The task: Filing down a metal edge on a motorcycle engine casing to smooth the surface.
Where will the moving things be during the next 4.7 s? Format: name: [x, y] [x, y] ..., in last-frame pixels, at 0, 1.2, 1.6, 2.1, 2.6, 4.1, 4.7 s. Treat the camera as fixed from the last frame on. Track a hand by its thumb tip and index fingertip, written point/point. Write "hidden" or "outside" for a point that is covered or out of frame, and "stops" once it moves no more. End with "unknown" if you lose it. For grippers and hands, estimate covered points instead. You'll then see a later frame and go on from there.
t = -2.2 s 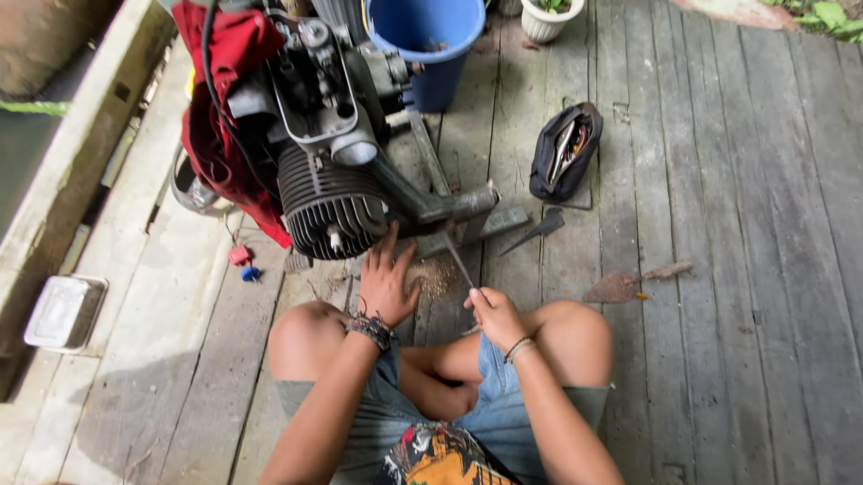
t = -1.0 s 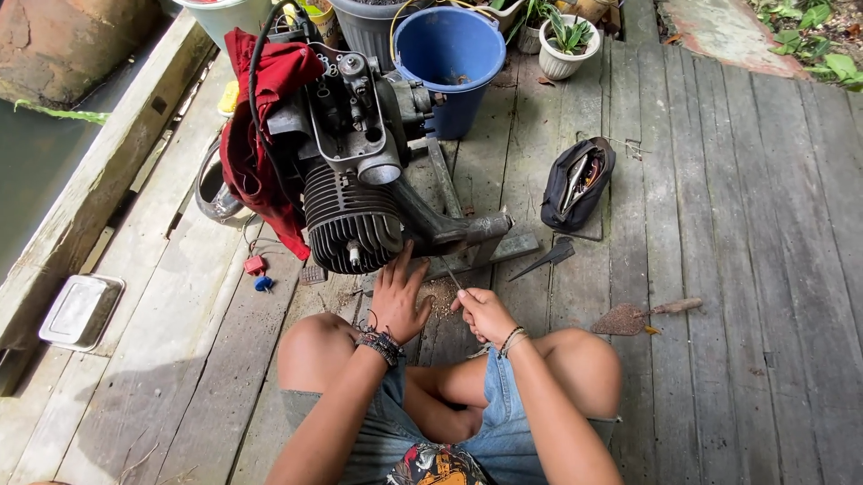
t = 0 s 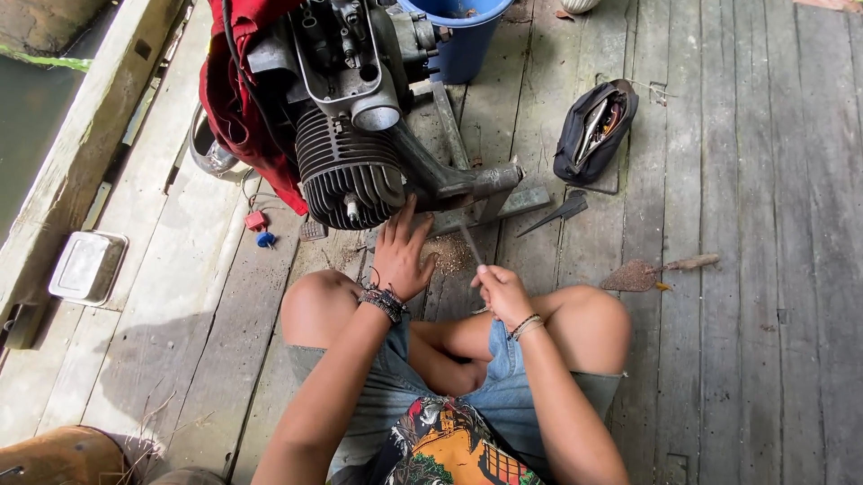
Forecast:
thin metal hand file: [473, 248] [471, 249] [465, 225] [457, 219] [466, 221] [461, 226] [475, 229]
right hand: [485, 267]/[477, 283] [480, 269]/[468, 283] [461, 231]/[463, 247] [457, 228]/[460, 243] [462, 230]/[464, 247] [458, 230]/[459, 251] [481, 241]/[484, 261]

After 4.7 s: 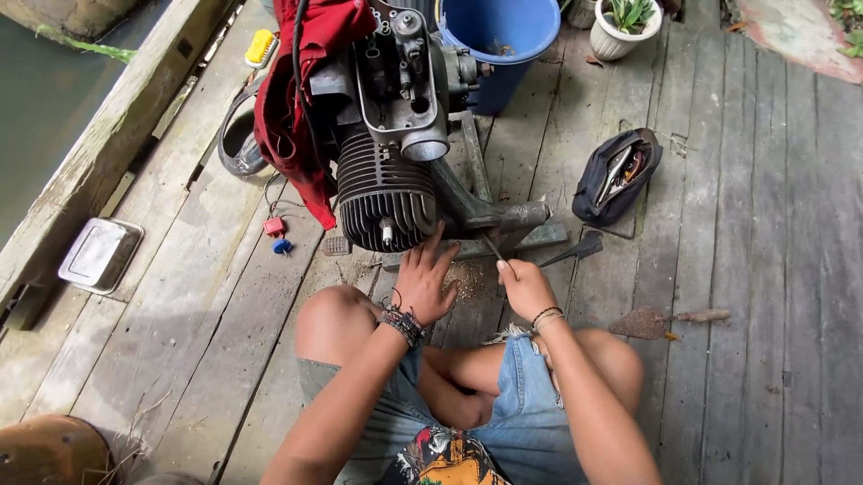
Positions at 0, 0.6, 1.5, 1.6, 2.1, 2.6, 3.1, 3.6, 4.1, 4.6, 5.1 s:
thin metal hand file: [498, 253] [487, 242] [483, 245] [501, 244] [497, 236] [485, 237] [482, 239] [492, 254] [489, 241] [481, 242] [487, 237]
right hand: [503, 266]/[503, 286] [483, 242]/[486, 263] [486, 252]/[494, 273] [500, 254]/[510, 271] [498, 244]/[509, 259] [480, 243]/[487, 258] [481, 248]/[490, 258] [487, 266]/[487, 256] [481, 243]/[495, 256] [474, 242]/[484, 256] [481, 237]/[488, 255]

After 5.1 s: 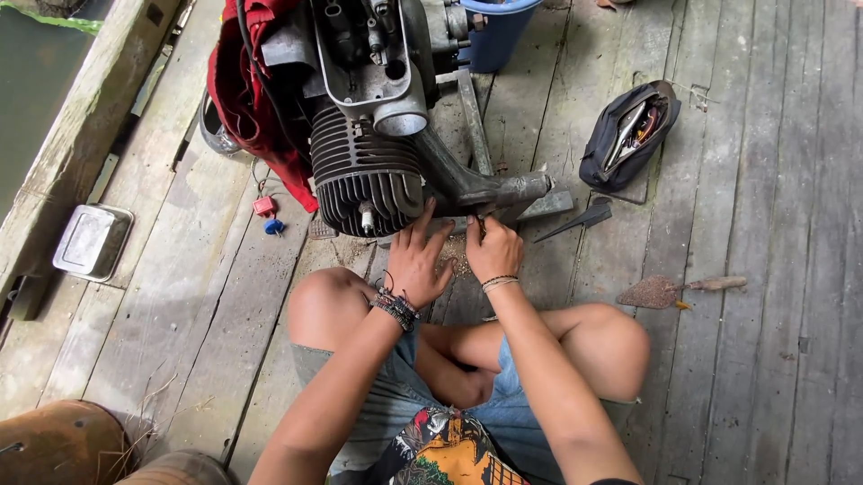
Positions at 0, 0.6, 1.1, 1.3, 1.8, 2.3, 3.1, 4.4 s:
thin metal hand file: [480, 220] [475, 220] [475, 221] [476, 221] [491, 233] [495, 236] [494, 221] [510, 223]
right hand: [474, 220]/[483, 239] [470, 222]/[473, 232] [469, 220]/[470, 237] [468, 221]/[469, 236] [486, 231]/[486, 248] [497, 247]/[496, 265] [500, 232]/[504, 248] [522, 229]/[544, 252]

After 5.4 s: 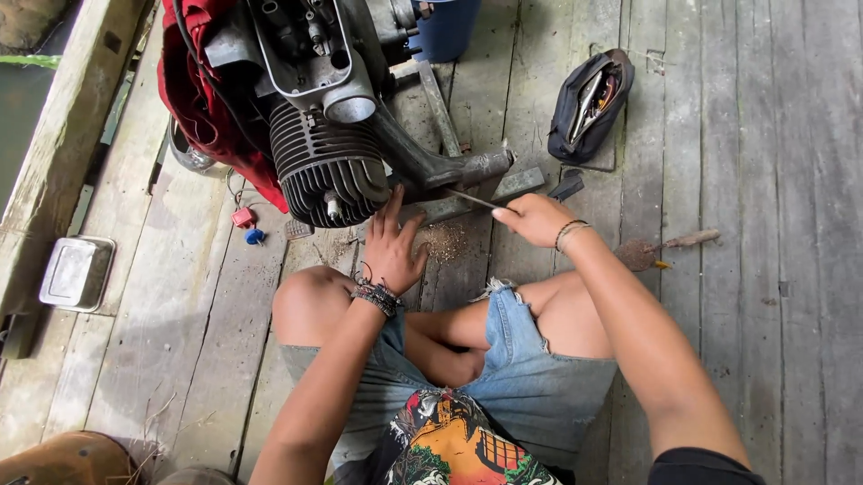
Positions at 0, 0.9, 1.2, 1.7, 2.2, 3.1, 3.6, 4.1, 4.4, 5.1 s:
thin metal hand file: [477, 201] [470, 202] [452, 210] [465, 206] [463, 204] [453, 208] [469, 196] [473, 200] [465, 202] [458, 205]
right hand: [500, 212]/[517, 236] [474, 211]/[495, 224] [450, 218]/[466, 233] [473, 216]/[492, 235] [457, 210]/[476, 223] [447, 211]/[460, 229] [463, 195]/[483, 214] [474, 207]/[495, 217] [457, 208]/[479, 222] [453, 208]/[473, 221]

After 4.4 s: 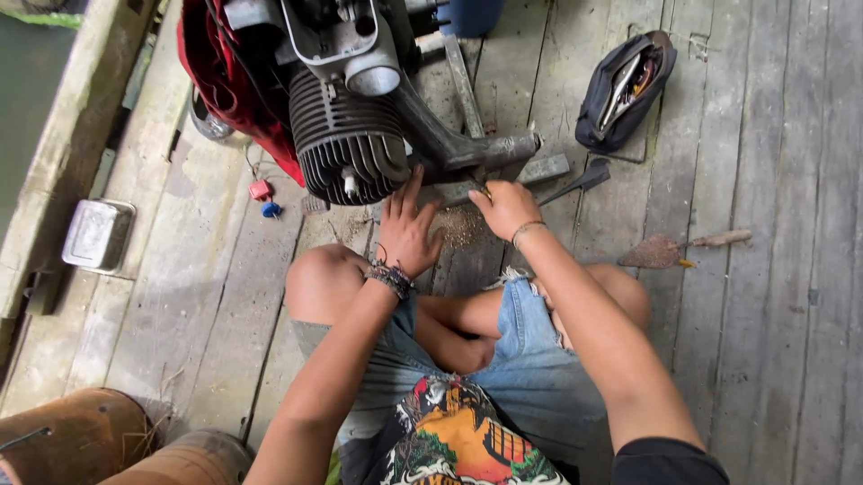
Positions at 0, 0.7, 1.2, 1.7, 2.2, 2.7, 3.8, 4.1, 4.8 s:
thin metal hand file: [483, 187] [475, 191] [479, 202] [493, 213] [490, 203] [487, 186] [486, 208] [489, 213] [482, 200]
right hand: [474, 194]/[495, 209] [470, 193]/[490, 208] [477, 216]/[495, 229] [494, 229]/[510, 243] [487, 218]/[503, 230] [483, 197]/[501, 208] [487, 222]/[502, 241] [490, 231]/[507, 248] [472, 207]/[489, 215]

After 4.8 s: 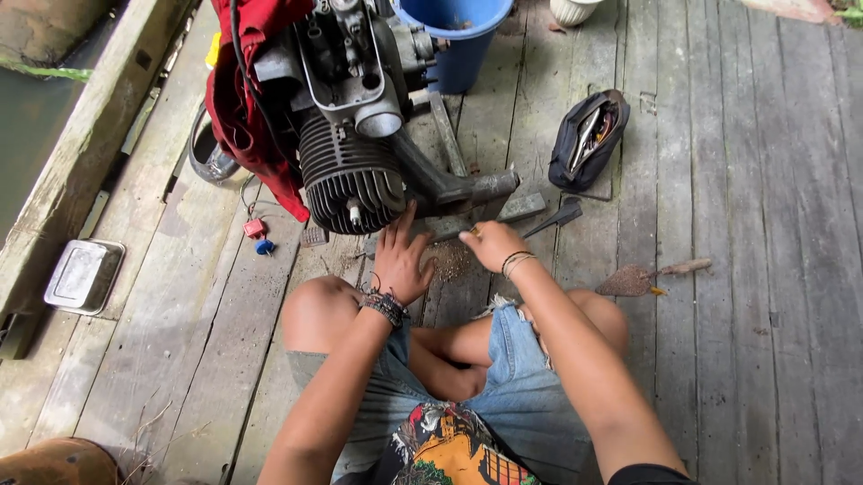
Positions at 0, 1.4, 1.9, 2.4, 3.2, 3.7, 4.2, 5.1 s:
right hand: [464, 237]/[478, 245] [466, 234]/[478, 232] [453, 242]/[460, 256] [456, 228]/[463, 237] [452, 234]/[464, 241] [450, 234]/[462, 246] [460, 230]/[472, 243] [466, 233]/[477, 238]

